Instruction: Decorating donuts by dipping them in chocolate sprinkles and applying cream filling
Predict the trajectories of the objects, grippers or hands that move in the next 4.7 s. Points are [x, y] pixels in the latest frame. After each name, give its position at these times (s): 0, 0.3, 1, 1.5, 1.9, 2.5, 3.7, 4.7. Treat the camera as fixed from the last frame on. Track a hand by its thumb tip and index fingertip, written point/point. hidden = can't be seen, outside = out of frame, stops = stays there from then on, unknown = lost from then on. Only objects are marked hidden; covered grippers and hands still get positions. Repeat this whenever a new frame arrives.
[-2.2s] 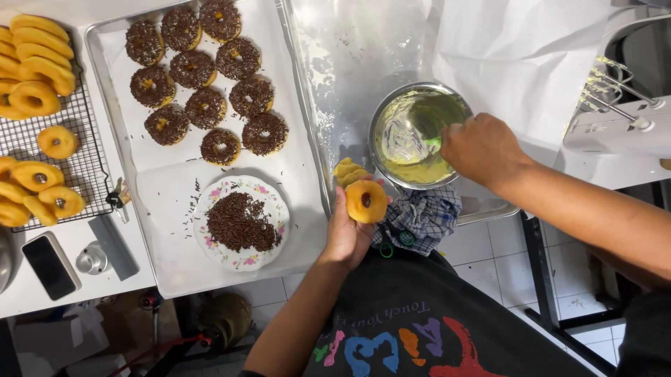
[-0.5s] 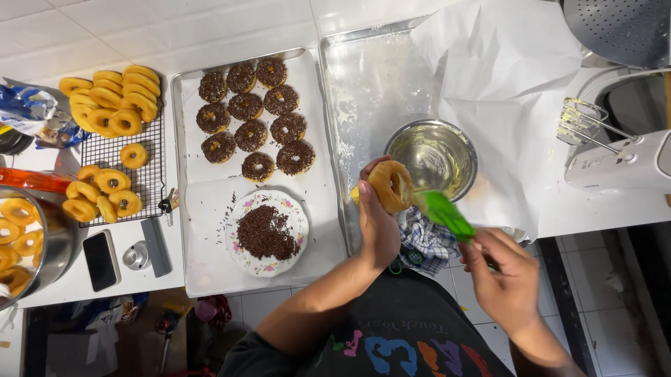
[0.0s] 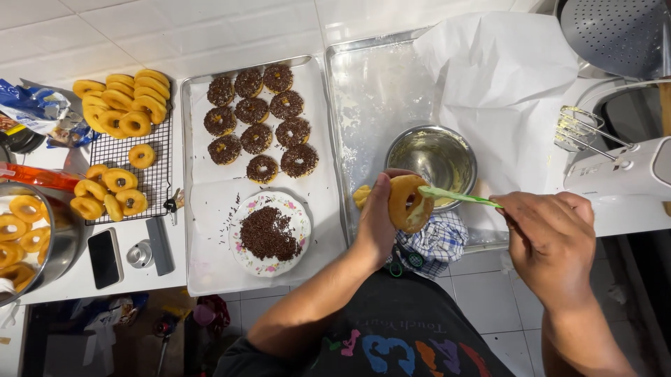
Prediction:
ring donut: [410, 202] [410, 200] [401, 210] [401, 197] [412, 209] [405, 201] [407, 209] [416, 221]
green spatula: [472, 199] [463, 210] [508, 220] [488, 232] [498, 200] [482, 237] [475, 230] [521, 202]
left hand: [381, 176]/[415, 177] [386, 179]/[414, 178] [378, 173]/[421, 189] [372, 167]/[414, 172] [379, 178]/[424, 183] [367, 185]/[414, 172] [372, 189]/[437, 189] [380, 199]/[424, 190]
right hand: [512, 202]/[494, 202] [508, 216]/[486, 211] [527, 218]/[515, 212] [511, 231]/[514, 241] [504, 212]/[503, 200] [491, 245]/[490, 231] [509, 235]/[492, 223] [544, 206]/[537, 199]

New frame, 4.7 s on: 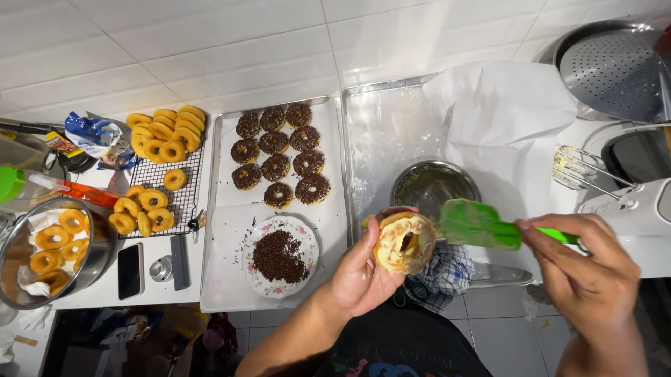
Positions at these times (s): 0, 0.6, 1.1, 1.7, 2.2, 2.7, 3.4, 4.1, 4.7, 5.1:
ring donut: [406, 242] [245, 240] [189, 283] [223, 252] [279, 260] [280, 260] [240, 250] [241, 247] [276, 254] [274, 258]
green spatula: [506, 229] [457, 206] [434, 212] stops
left hand: [373, 221]/[414, 214] [228, 241]/[240, 221] [175, 283]/[183, 269] [221, 258]/[231, 237] [291, 278]/[287, 250] [292, 280]/[288, 254] [227, 240]/[250, 234] [230, 240]/[241, 235] [264, 245]/[281, 243] [263, 245]/[281, 245]
right hand: [528, 234]/[519, 226] [469, 217]/[462, 198] [312, 239]/[322, 235] [316, 256]/[324, 254] [312, 273]/[324, 269] [309, 265]/[320, 259] [273, 265]/[279, 243] [268, 265]/[276, 264] [257, 257]/[261, 255] [246, 253]/[249, 251]

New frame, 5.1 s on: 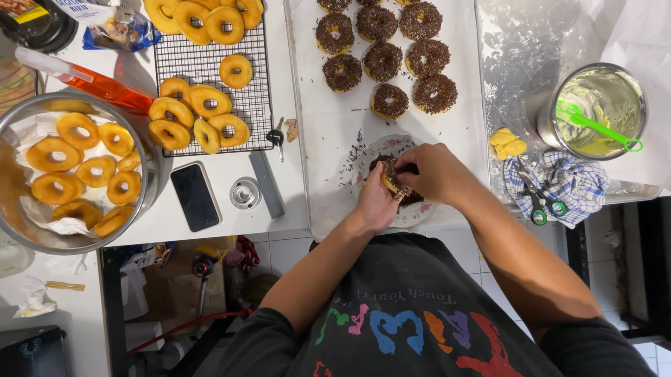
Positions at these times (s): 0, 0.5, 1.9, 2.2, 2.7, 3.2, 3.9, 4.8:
left hand: [380, 162]/[401, 161] [389, 165]/[405, 161] [364, 172]/[382, 161] [370, 175]/[386, 165] [379, 176]/[393, 169] [379, 172]/[391, 163] [367, 173]/[380, 167] [368, 170]/[388, 165]
right hand: [401, 174]/[396, 170] [410, 168]/[406, 161] [416, 176]/[412, 172] [411, 169]/[403, 165] [408, 171]/[391, 170] [420, 191]/[413, 169] [420, 176]/[416, 172] [423, 182]/[417, 159]

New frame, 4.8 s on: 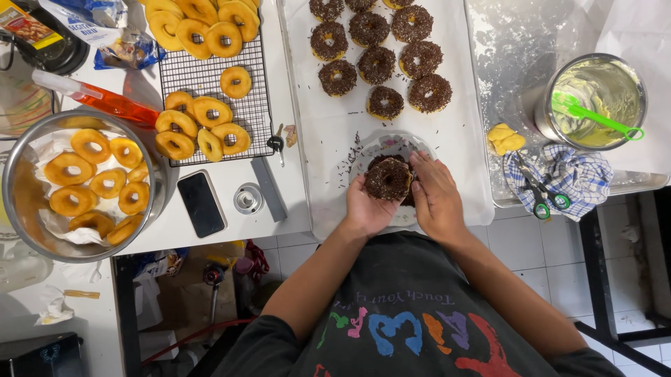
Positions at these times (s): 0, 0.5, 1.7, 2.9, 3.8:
ring donut: [388, 180] [387, 179] [394, 185] [394, 147] [339, 115]
left hand: [367, 171]/[386, 166] [368, 169]/[382, 166] [382, 173]/[394, 165] [379, 183]/[387, 173] [385, 183]/[387, 182]
right hand: [417, 180]/[411, 158] [402, 196]/[405, 183] [396, 207]/[398, 157] [394, 170]/[392, 115] [403, 145]/[401, 143]

